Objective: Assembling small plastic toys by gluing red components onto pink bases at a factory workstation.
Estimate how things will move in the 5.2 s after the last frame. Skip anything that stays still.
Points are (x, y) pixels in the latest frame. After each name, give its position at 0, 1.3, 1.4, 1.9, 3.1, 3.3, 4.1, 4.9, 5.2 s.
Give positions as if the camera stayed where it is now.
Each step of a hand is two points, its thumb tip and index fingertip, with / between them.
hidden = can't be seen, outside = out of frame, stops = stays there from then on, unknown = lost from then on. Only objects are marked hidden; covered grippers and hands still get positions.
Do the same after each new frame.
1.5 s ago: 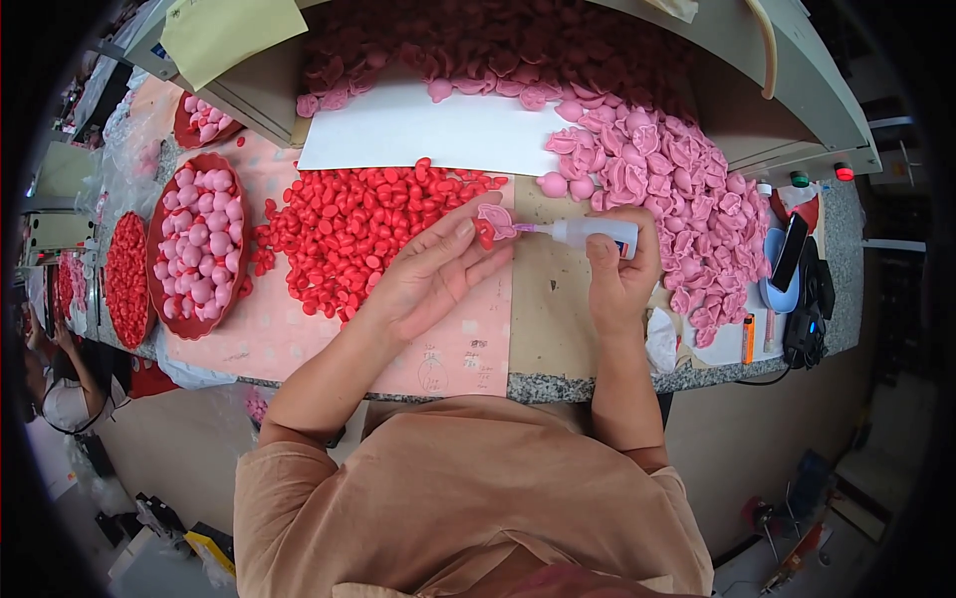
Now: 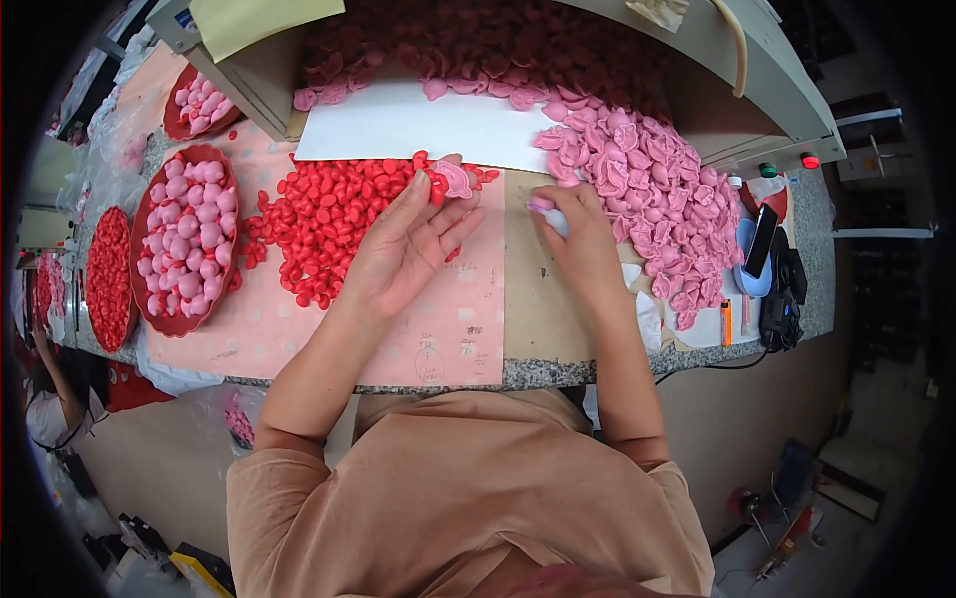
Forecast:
small glue bottle with purple nozzle: (553, 218) (583, 233) (584, 233) (582, 234) (576, 232) (585, 225) (710, 286) (737, 347) (701, 335)
pink half shell with red feet: (450, 181) (487, 207) (488, 207) (484, 205) (481, 204) (476, 201) (447, 199) stops
pink plastic half shell: hidden (555, 208) (554, 208) (554, 205) (541, 204) (538, 200) (687, 239) (739, 314) (737, 313)
left hand: (415, 175)/(453, 166) (457, 202)/(486, 190) (456, 202)/(485, 190) (454, 201)/(478, 194) (449, 199)/(473, 194) (443, 197)/(467, 190) (418, 194)/(453, 188) (421, 193)/(457, 185) (425, 196)/(458, 181)
right hand: (544, 218)/(550, 194) (577, 219)/(548, 190) (576, 220)/(548, 191) (578, 210)/(550, 195) (567, 208)/(537, 199) (544, 217)/(536, 193) (683, 253)/(706, 234) (732, 326)/(736, 324) (688, 323)/(701, 314)

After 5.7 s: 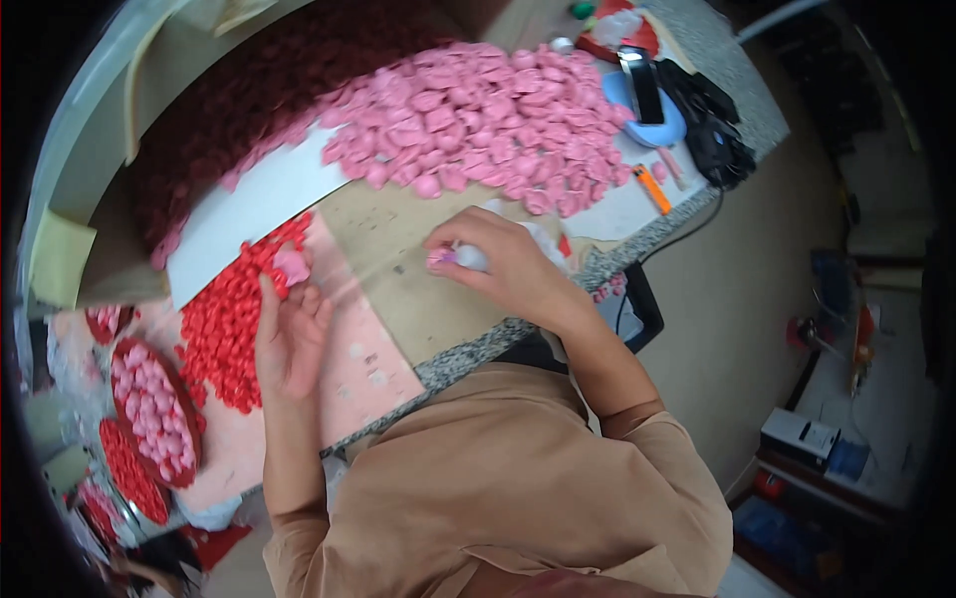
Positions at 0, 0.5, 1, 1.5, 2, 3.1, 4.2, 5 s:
small glue bottle with purple nozzle: (469, 257) (480, 269) (448, 282) (445, 281) (422, 287) (417, 287) (338, 280) (346, 268)
pink half shell with red feet: (288, 269) (293, 265) (314, 268) (367, 277) (368, 283) (360, 294) (280, 290) (280, 293)
pink plastic half shell: (439, 260) (425, 267) (425, 267) (389, 276) (370, 283) (368, 292) (283, 288) (283, 291)
left hand: (261, 282)/(294, 251) (259, 280)/(292, 252) (282, 282)/(312, 261) (338, 283)/(365, 255) (342, 288)/(368, 256) (359, 312)/(351, 278) (268, 317)/(258, 285) (269, 317)/(257, 294)
right hand: (448, 270)/(439, 247) (448, 279)/(440, 250) (453, 287)/(420, 252) (403, 297)/(386, 261) (385, 300)/(364, 265) (383, 314)/(365, 267) (300, 309)/(282, 266) (306, 293)/(296, 277)

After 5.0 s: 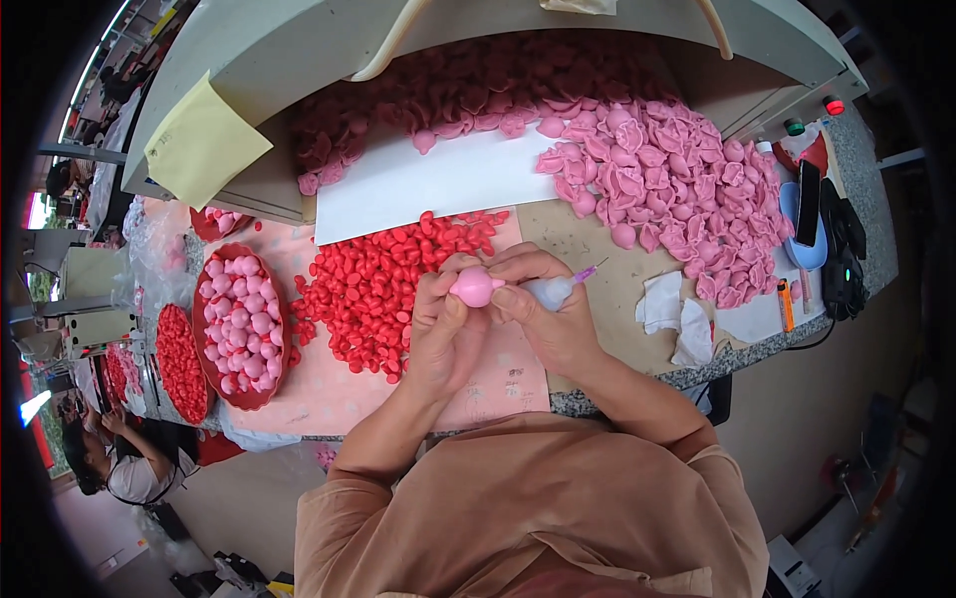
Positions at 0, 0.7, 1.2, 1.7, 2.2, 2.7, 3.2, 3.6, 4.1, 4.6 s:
small glue bottle with purple nozzle: (550, 292) (549, 275) (551, 284) (549, 286) (539, 285) (551, 269) stops
pink half shell with red feet: (472, 287) (487, 264) (492, 274) (494, 269) (489, 265) (492, 271) (494, 280) (493, 286) (492, 287) (490, 275)
pink plastic half shell: (476, 287) (497, 267) (502, 280) (504, 276) (494, 271) (495, 271) (497, 280) (495, 285) (495, 286) (492, 275)
left hand: (450, 305)/(448, 279) (487, 292)/(470, 252) (488, 298)/(478, 262) (488, 294)/(481, 257) (483, 290)/(473, 256) (462, 271)/(468, 250) (471, 281)/(479, 264) stops
right hand: (498, 297)/(495, 279) (502, 281)/(494, 243) (505, 290)/(499, 250) (508, 287)/(502, 248) (506, 278)/(491, 239) (511, 273)/(493, 243) (506, 288)/(491, 256) (505, 292)/(488, 262) (505, 293)/(489, 263) (504, 279)/(485, 256)

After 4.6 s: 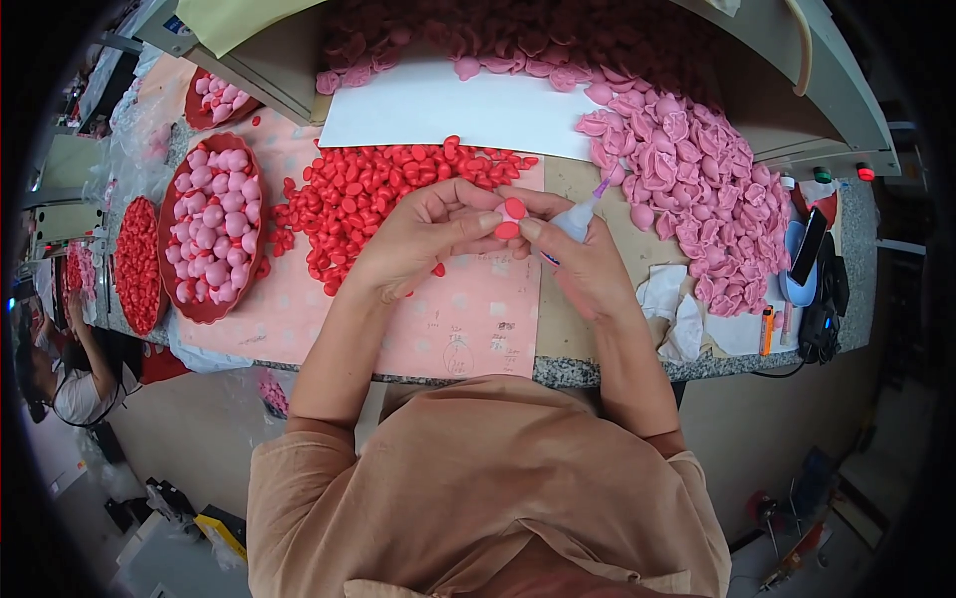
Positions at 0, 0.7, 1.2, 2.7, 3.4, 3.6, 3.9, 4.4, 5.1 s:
small glue bottle with purple nozzle: (571, 226) (577, 222) (576, 238) (591, 229) (592, 252) (585, 251) (567, 233) (569, 229) (613, 214)
pink half shell with red feet: (509, 218) (523, 196) (514, 206) (479, 170) hidden hidden hidden hidden hidden
pink plastic half shell: (511, 218) (516, 204) (512, 216) (480, 177) hidden hidden hidden hidden hidden
pink plastic half shell: hidden hidden hidden hidden hidden hidden (429, 64) (499, 184) (519, 200)
left hand: (492, 220)/(503, 211) (510, 225)/(513, 172) (497, 226)/(503, 193) (473, 189)/(470, 156) (424, 100)/(416, 68) (467, 76)/(464, 55) (427, 60)/(428, 37) (480, 197)/(493, 152) (500, 209)/(521, 169)
right hand: (525, 226)/(506, 198) (536, 215)/(528, 182) (520, 228)/(527, 193) (588, 194)/(560, 167) (553, 234)/(567, 190) (542, 234)/(563, 188) (530, 226)/(557, 184) (535, 219)/(556, 207) (579, 214)/(588, 192)

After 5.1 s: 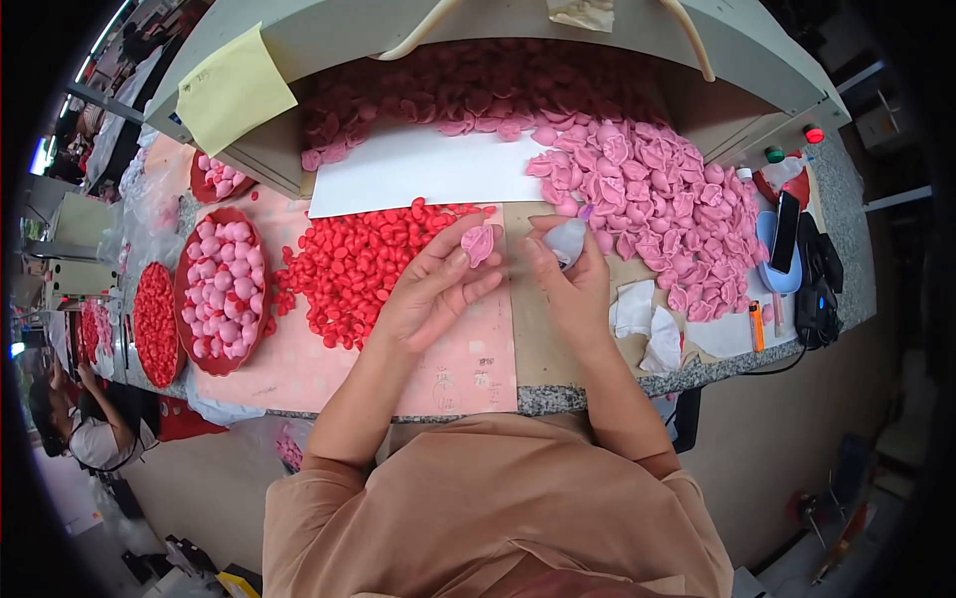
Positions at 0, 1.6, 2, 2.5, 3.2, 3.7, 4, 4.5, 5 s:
small glue bottle with purple nozzle: (563, 242) (497, 246) (514, 245) (507, 255) (553, 221) (532, 251) (525, 254) stops
pink plastic half shell: (478, 244) (366, 198) (407, 233) (454, 253) (454, 245) (455, 248) (465, 245) (471, 237) (473, 236)
red plastic feet piece: hidden hidden hidden hidden (504, 217) (484, 241) stops
left hand: (460, 254)/(478, 217) (342, 208)/(363, 175) (386, 216)/(413, 201) (437, 238)/(452, 234) (453, 246)/(463, 220) (453, 246)/(452, 233) (463, 251)/(458, 241) (464, 246)/(469, 231) (462, 244)/(474, 233)
right hand: (531, 247)/(538, 226) (492, 244)/(495, 227) (497, 248)/(496, 229) (473, 258)/(475, 242) (513, 217)/(500, 204) (488, 252)/(485, 230) (484, 256)/(481, 230) (488, 248)/(483, 233) (484, 250)/(476, 240)

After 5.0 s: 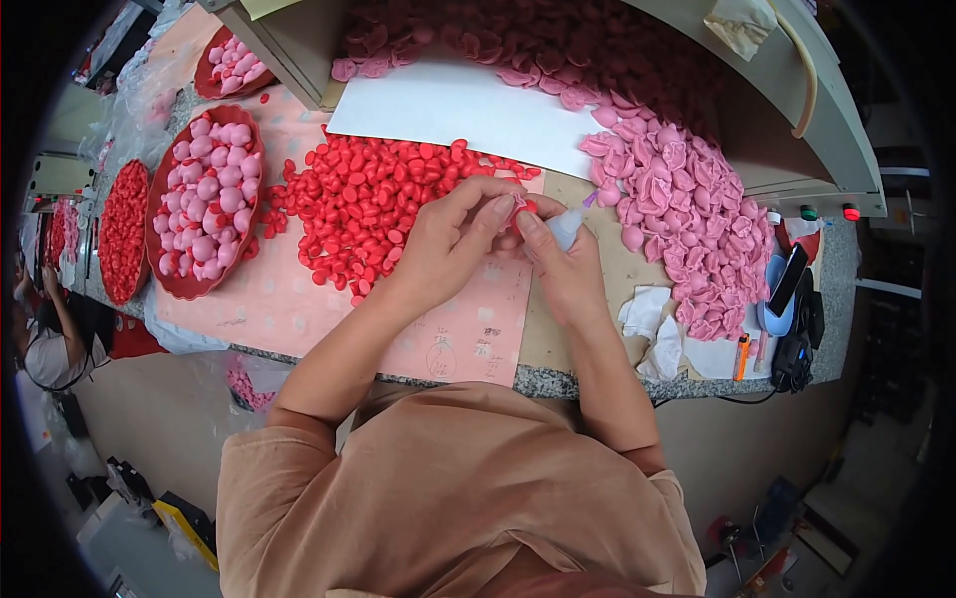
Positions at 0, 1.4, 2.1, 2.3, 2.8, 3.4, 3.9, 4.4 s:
small glue bottle with purple nozzle: (563, 227) (565, 232) (570, 229) (566, 232) (552, 235) (582, 217) (632, 223) (610, 226)
pink plastic half shell: (517, 199) (535, 215) (530, 205) (528, 202) (524, 195) (490, 178) (508, 201) (513, 205)
red plastic feet piece: (526, 209) (541, 219) (543, 210) (538, 212) (526, 216) (488, 198) (490, 203) (494, 202)
left hand: (507, 204)/(519, 196) (518, 211)/(536, 203) (524, 206)/(551, 204) (521, 208)/(549, 207) (502, 213)/(506, 157) (461, 173)/(495, 149) (468, 177)/(515, 172) (477, 177)/(519, 178)
right hand: (525, 216)/(514, 203) (529, 218)/(520, 209) (540, 212)/(531, 206) (536, 216)/(529, 208) (544, 202)/(520, 200) (558, 214)/(562, 196) (630, 232)/(625, 209) (601, 229)/(610, 214)

